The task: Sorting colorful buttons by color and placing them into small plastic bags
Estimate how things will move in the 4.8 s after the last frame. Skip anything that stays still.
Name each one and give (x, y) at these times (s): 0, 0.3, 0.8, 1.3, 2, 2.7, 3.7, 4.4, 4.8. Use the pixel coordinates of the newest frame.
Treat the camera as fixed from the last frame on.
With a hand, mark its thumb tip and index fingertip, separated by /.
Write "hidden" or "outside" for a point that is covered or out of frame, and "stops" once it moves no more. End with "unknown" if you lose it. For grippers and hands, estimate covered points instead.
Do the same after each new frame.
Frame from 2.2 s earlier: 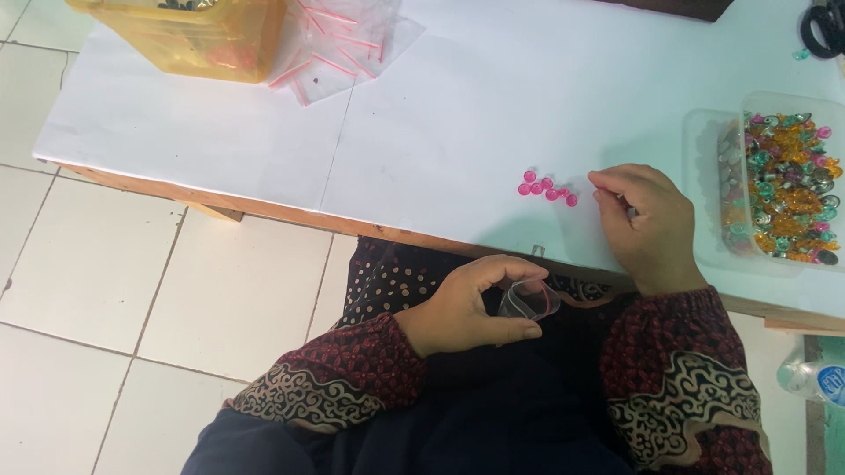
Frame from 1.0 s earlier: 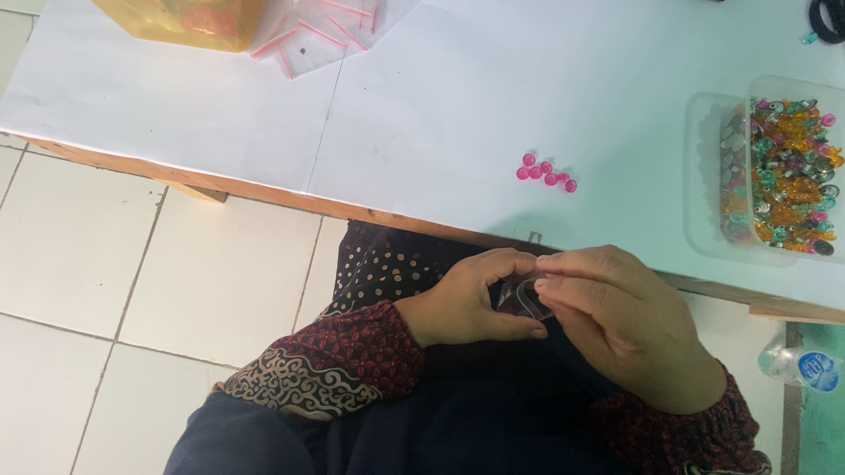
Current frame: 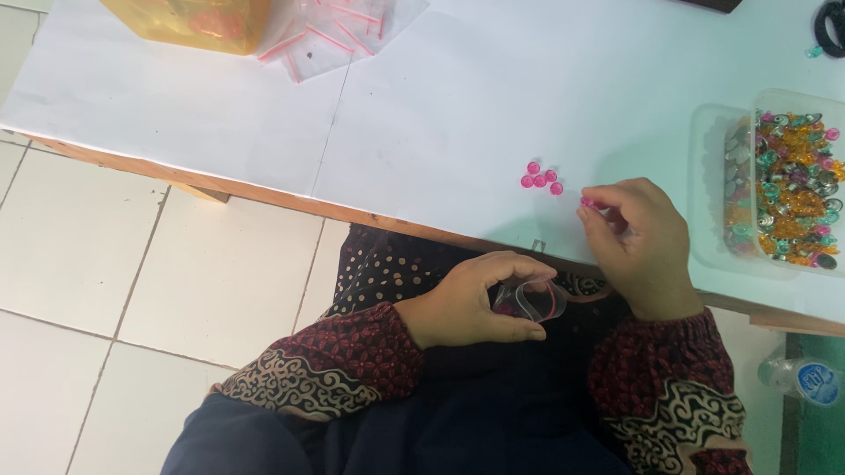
small clear zip bag: (531, 300) (532, 297) (527, 299) (524, 293) (523, 296) (519, 287) (514, 277) (520, 282) (454, 230)
pair of pink buttons: (588, 202) (574, 286) hidden hidden hidden hidden hidden hidden hidden
pink button: (533, 168) (533, 168) (533, 168) (533, 168) (533, 168) (533, 168) hidden (549, 276) hidden
left hand: (544, 333)/(553, 275) (544, 331)/(552, 273) (543, 333)/(552, 275) (538, 327)/(546, 268) (536, 331)/(545, 267) (537, 319)/(539, 261) (528, 308)/(530, 251) (536, 316)/(538, 258) (477, 257)/(466, 195)
right hand: (582, 207)/(590, 197) (575, 289)/(573, 277) (550, 192)/(548, 165) (561, 186)/(555, 173) (560, 208)/(545, 187) (538, 184)/(532, 181) (544, 188)/(533, 169) (556, 275)/(548, 262) (567, 291)/(559, 276)

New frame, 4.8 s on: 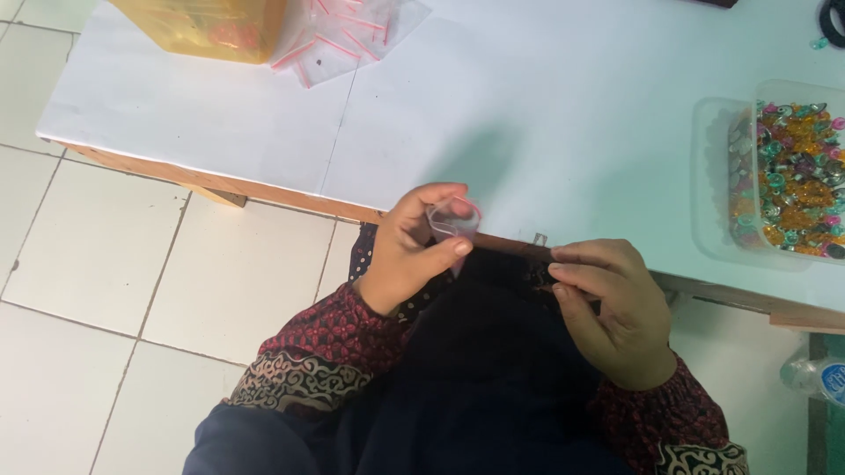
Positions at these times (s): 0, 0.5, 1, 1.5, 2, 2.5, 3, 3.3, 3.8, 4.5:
small clear zip bag: (453, 224) (478, 247) (538, 252) (542, 265) (544, 273) (542, 279) (533, 284) (534, 286) (543, 290) (542, 285)
left hand: (475, 249)/(465, 191) (495, 271)/(481, 215) (496, 284)/(484, 209) (521, 285)/(526, 234) (514, 269)/(507, 269) (523, 280)/(521, 280) (515, 271)/(517, 273) (516, 270)/(518, 272) (523, 281)/(527, 269) (525, 270)/(532, 271)
right hand: (562, 281)/(554, 265) (480, 313)/(506, 273) (551, 266)/(544, 264) (550, 280)/(557, 283) (525, 279)/(531, 277) (540, 284)/(539, 283) (537, 301)/(535, 289) (542, 305)/(540, 305) (554, 298)/(549, 300) (582, 289)/(578, 287)

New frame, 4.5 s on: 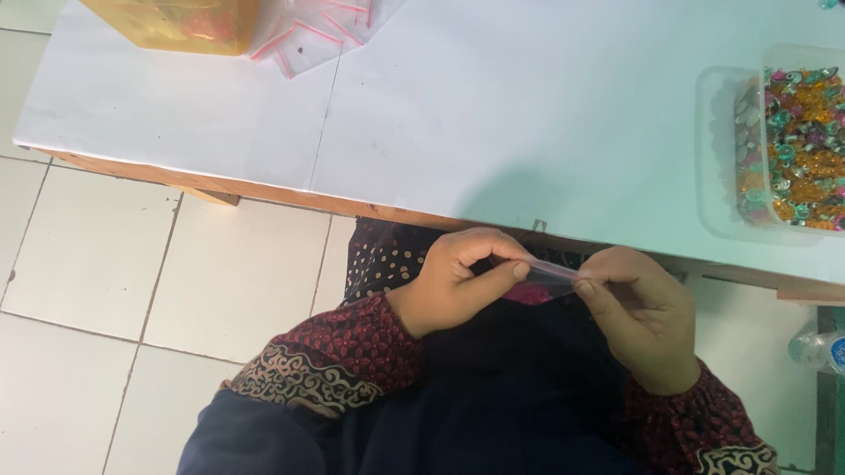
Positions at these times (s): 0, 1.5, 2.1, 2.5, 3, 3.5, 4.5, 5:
small clear zip bag: (544, 280) (543, 155) (547, 163) (550, 164) (552, 165) (554, 161) (568, 161) (569, 163)
left hand: (525, 266)/(533, 266) (531, 211)/(530, 188) (532, 232)/(540, 194) (533, 244)/(545, 184) (535, 242)/(543, 182) (534, 242)/(539, 179) (532, 224)/(532, 179) (534, 234)/(540, 184)
right hand: (586, 282)/(581, 280) (542, 194)/(547, 140) (545, 192)/(546, 148) (563, 176)/(566, 152) (560, 178)/(563, 153) (581, 172)/(566, 157) (559, 176)/(564, 159) (588, 169)/(572, 171)

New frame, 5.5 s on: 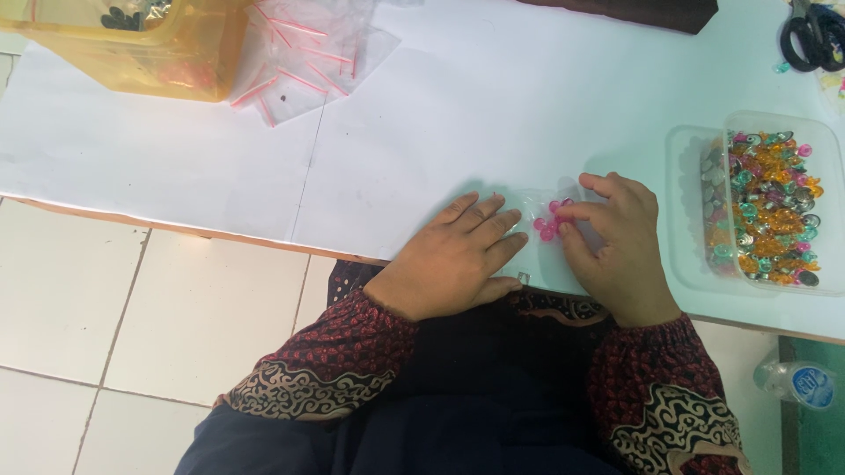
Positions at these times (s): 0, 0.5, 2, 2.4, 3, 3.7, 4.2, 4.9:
small clear zip bag: (551, 216) (554, 217) (554, 222) (553, 216) (555, 219) (532, 242) (482, 282) outside
left hand: (518, 284)/(522, 236) (516, 284)/(522, 237) (515, 279)/(512, 237) (505, 292)/(515, 246) (507, 292)/(510, 252) (496, 309)/(497, 287) (446, 302)/(437, 295) outside
right hand: (563, 218)/(563, 213) (597, 219)/(571, 230) (545, 241)/(552, 216) (501, 283)/(521, 220) (498, 284)/(519, 221) (507, 301)/(509, 290) (512, 306)/(509, 311) outside

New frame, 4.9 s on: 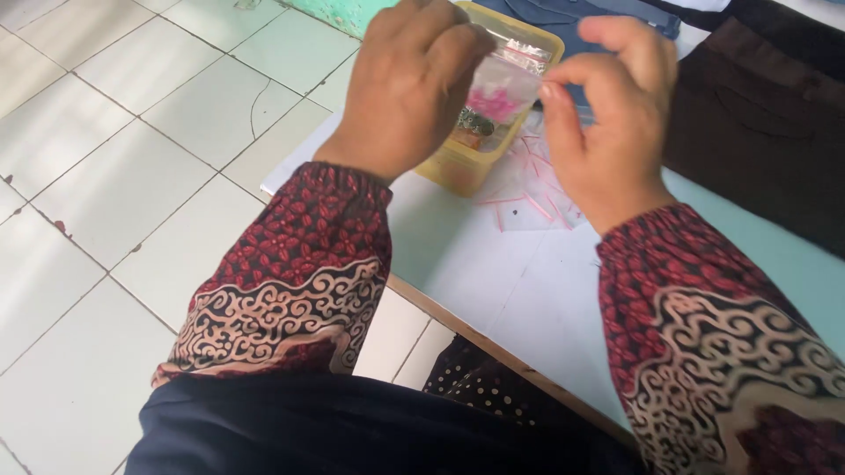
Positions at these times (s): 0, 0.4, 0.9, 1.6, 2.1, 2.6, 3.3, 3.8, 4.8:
small clear zip bag: (500, 87) (530, 93) hidden hidden hidden hidden hidden hidden hidden
left hand: (482, 38)/(484, 43) (525, 286)/(531, 249) (617, 453)/(634, 421) outside outside outside outside outside (716, 453)/(735, 412)
right hand: (557, 80)/(554, 80) (532, 246)/(529, 218) (658, 444)/(662, 427) outside outside outside outside outside outside

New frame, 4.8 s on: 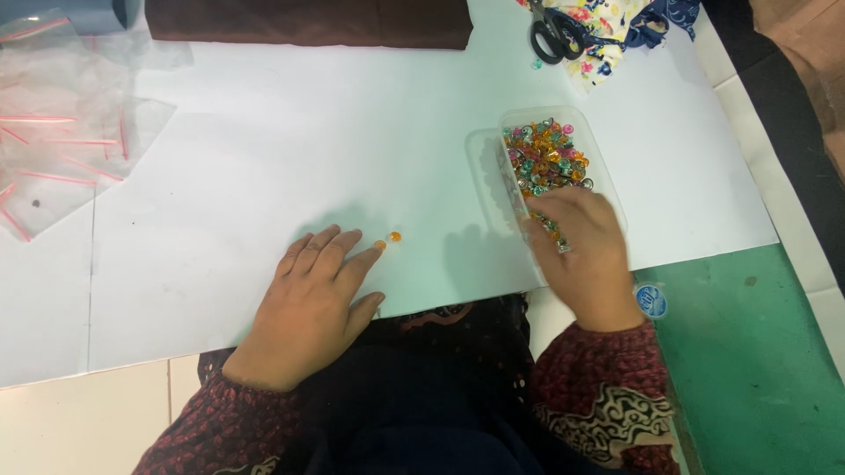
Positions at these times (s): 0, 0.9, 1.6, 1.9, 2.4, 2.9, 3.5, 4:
left hand: (375, 298)/(372, 254) (380, 294)/(375, 245) (375, 297)/(369, 240) (378, 294)/(373, 239) (375, 295)/(369, 243) (375, 298)/(367, 247) (383, 298)/(379, 254) (560, 211)/(553, 220)
right hand: (533, 217)/(527, 203) (591, 203)/(573, 187) (392, 211)/(372, 203) (394, 212)/(370, 204) (579, 200)/(562, 187) (564, 220)/(555, 196) (568, 216)/(556, 201) (600, 183)/(589, 175)

